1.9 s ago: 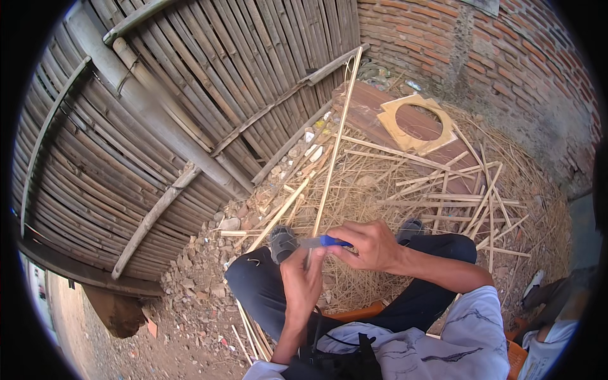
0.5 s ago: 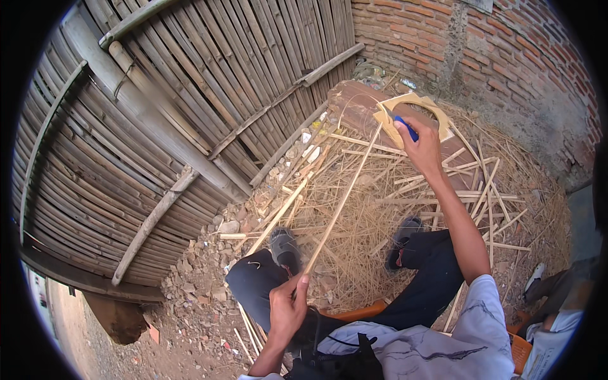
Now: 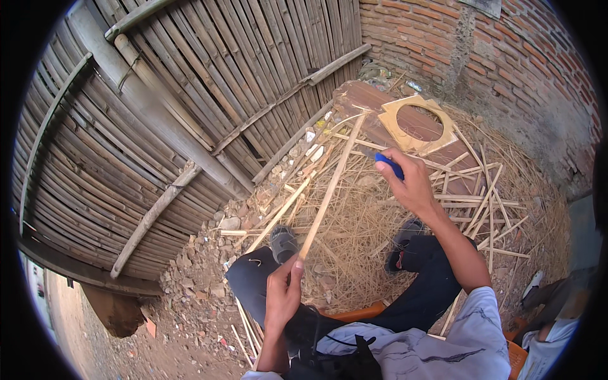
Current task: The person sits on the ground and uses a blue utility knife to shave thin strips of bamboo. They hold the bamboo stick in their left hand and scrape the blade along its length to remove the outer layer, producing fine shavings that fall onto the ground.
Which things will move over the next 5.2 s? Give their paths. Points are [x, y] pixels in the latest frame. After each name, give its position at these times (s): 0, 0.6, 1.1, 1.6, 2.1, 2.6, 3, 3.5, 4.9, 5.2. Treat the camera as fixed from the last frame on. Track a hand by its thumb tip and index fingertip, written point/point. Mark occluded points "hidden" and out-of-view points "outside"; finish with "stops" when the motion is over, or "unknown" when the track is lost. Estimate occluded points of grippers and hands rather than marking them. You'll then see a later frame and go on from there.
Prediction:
blue utility knife: [384, 161] [332, 243] [336, 233] [399, 150] [407, 147] [335, 236] [330, 245] [334, 229] [387, 168] [334, 238]
long pale bamboo strip: [329, 193] [343, 165] [341, 165] [350, 208] [334, 193] [342, 168] [340, 165] [339, 163] [342, 178] [343, 165]
left hand: [300, 263]/[302, 254] [322, 254]/[321, 243] [323, 253]/[321, 240] [324, 278]/[325, 269] [300, 271]/[308, 281] [321, 258]/[323, 249] [323, 251]/[324, 249] [317, 247]/[317, 242] [312, 263]/[320, 269] [317, 256]/[323, 255]
right hand: [377, 166]/[381, 160] [333, 253]/[336, 234] [335, 247]/[340, 230] [390, 152]/[395, 146] [402, 143]/[408, 146] [336, 244]/[338, 230] [331, 255]/[330, 239] [331, 244]/[335, 228] [380, 175]/[386, 166] [334, 249]/[339, 231]

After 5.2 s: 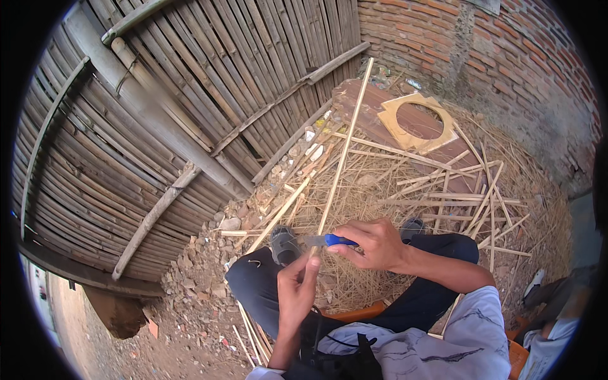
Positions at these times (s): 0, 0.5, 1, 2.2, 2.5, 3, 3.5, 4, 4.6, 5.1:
blue utility knife: [332, 239] [333, 234] [349, 207] [421, 123] [371, 177] [329, 238] [333, 232] [351, 199] [436, 127] [394, 146]
long pale bamboo strip: [340, 166] [335, 166] [338, 170] [329, 201] [323, 178] [343, 168] [344, 165] [341, 179] [318, 208] [313, 193]
left hand: [315, 257]/[321, 256] [319, 255]/[311, 242] [315, 261]/[307, 247] [295, 278]/[302, 277] [296, 263]/[316, 266] [317, 254]/[325, 254] [318, 253]/[323, 251] [310, 261]/[318, 262] [287, 281]/[295, 285] [291, 259]/[312, 271]
right hand: [332, 251]/[336, 233] [332, 247]/[336, 231] [347, 213]/[354, 200] [414, 122]/[417, 123] [365, 185]/[371, 173] [330, 249]/[335, 232] [333, 245]/[338, 228] [349, 207]/[355, 193] [424, 123]/[430, 124] [382, 154]/[378, 148]

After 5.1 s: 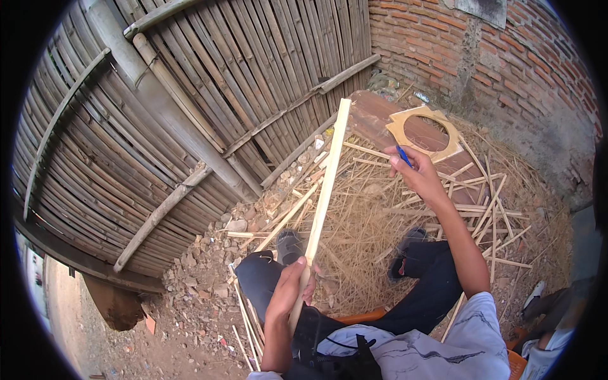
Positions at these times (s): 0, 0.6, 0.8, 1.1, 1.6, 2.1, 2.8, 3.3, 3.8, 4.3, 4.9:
blue utility knife: [402, 154] [385, 167] [382, 163] [392, 157] [398, 140] [348, 221] [348, 212] [350, 210] [393, 152] [406, 143] [406, 154]
long pale bamboo strip: [324, 195] [353, 201] [351, 197] [355, 194] [356, 188] [347, 162] [347, 170] [346, 175] [351, 196] [334, 197] [357, 206]
left hand: [300, 257]/[319, 270] [322, 262]/[335, 267] [323, 259]/[334, 262] [334, 267]/[328, 251] [315, 264]/[323, 265] [314, 261]/[324, 262] [314, 263]/[324, 267] [312, 269]/[322, 273] [310, 285]/[319, 290] [297, 289]/[305, 294] [320, 286]/[316, 286]
right hand: [391, 161]/[387, 155] [364, 178]/[358, 176] [362, 175]/[363, 177] [369, 163]/[371, 166] [392, 146]/[386, 146] [344, 233]/[352, 216] [345, 224]/[351, 208] [348, 221]/[356, 206] [384, 161]/[389, 155] [402, 142]/[404, 142] [389, 153]/[388, 158]

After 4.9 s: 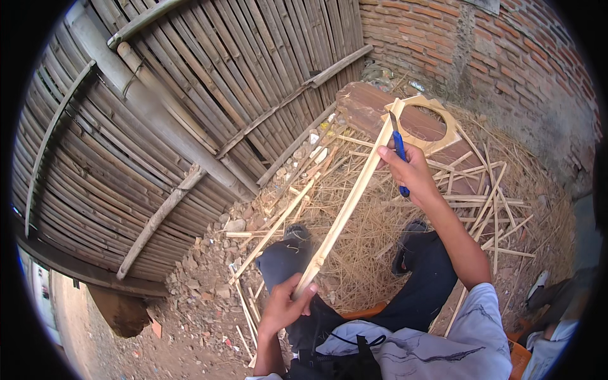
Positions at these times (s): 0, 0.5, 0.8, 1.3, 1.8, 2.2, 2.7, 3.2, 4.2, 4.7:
blue utility knife: [399, 148] [405, 152] [364, 191] [337, 229] [337, 227] [342, 220] [365, 179] [424, 113] [399, 164] [342, 224]
long pale bamboo strip: [350, 204] [355, 199] [343, 171] [345, 160] [340, 161] [339, 170] [339, 197] [327, 229] [350, 216] [341, 177]
left hand: [316, 287]/[313, 287] [327, 257]/[323, 252] [319, 249]/[323, 250] [321, 243]/[326, 242] [320, 244]/[327, 247] [316, 252]/[323, 260] [310, 270]/[315, 280] [293, 293]/[297, 302] [319, 278]/[325, 279] [317, 257]/[324, 256]
right hand: [381, 148]/[380, 153] [383, 152]/[383, 153] [358, 200]/[366, 188] [335, 241]/[343, 223] [336, 239]/[344, 221] [339, 232]/[347, 215] [359, 191]/[366, 179] [414, 117]/[417, 120] [375, 170]/[367, 158] [339, 236]/[345, 218]

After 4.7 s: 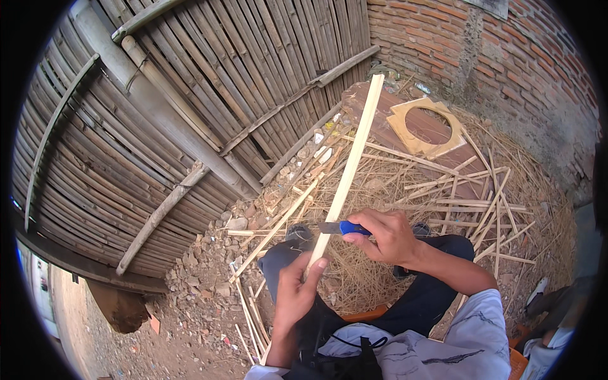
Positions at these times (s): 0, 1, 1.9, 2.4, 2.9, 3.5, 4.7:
blue utility knife: [348, 227] [345, 231] [425, 126] [349, 226] [340, 238] [362, 206] [340, 241]
long pale bamboo strip: [348, 179] [348, 164] [351, 218] [340, 179] [347, 168] [343, 181] [348, 165]
left hand: [322, 260]/[328, 258] [328, 247]/[332, 244] [318, 289]/[320, 288] [321, 260]/[326, 258] [331, 252]/[330, 246] [326, 262]/[325, 257] [329, 249]/[325, 248]
right hand: [345, 239]/[351, 221] [343, 242]/[349, 225] [419, 127]/[422, 126] [345, 237]/[352, 221] [339, 247]/[345, 233] [358, 215]/[366, 202] [338, 249]/[345, 234]

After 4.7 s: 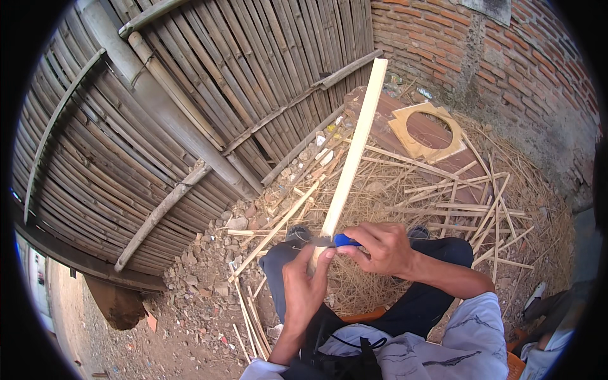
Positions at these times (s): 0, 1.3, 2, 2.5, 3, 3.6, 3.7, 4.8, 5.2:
blue utility knife: [342, 240] [419, 154] [392, 196] [392, 202] [399, 198] [404, 189] [401, 192] [431, 149] [376, 210]
long pale bamboo strip: [351, 166] [246, 248] [258, 202] [298, 138] [352, 114] [370, 122] [361, 124] [304, 237] [347, 178]
left hand: [330, 249]/[327, 247] [252, 251]/[240, 246] [302, 216]/[290, 206] [314, 172]/[288, 123] [390, 253]/[391, 239] [381, 253]/[387, 245] [381, 253]/[385, 242] [275, 262]/[263, 239] [305, 242]/[309, 244]
right hand: [340, 249]/[347, 234] [416, 172]/[424, 166] [381, 210]/[383, 200] [374, 206]/[374, 209] [377, 195]/[371, 193] [383, 198]/[371, 184] [379, 200]/[370, 184] [433, 134]/[415, 141] [372, 217]/[378, 202]

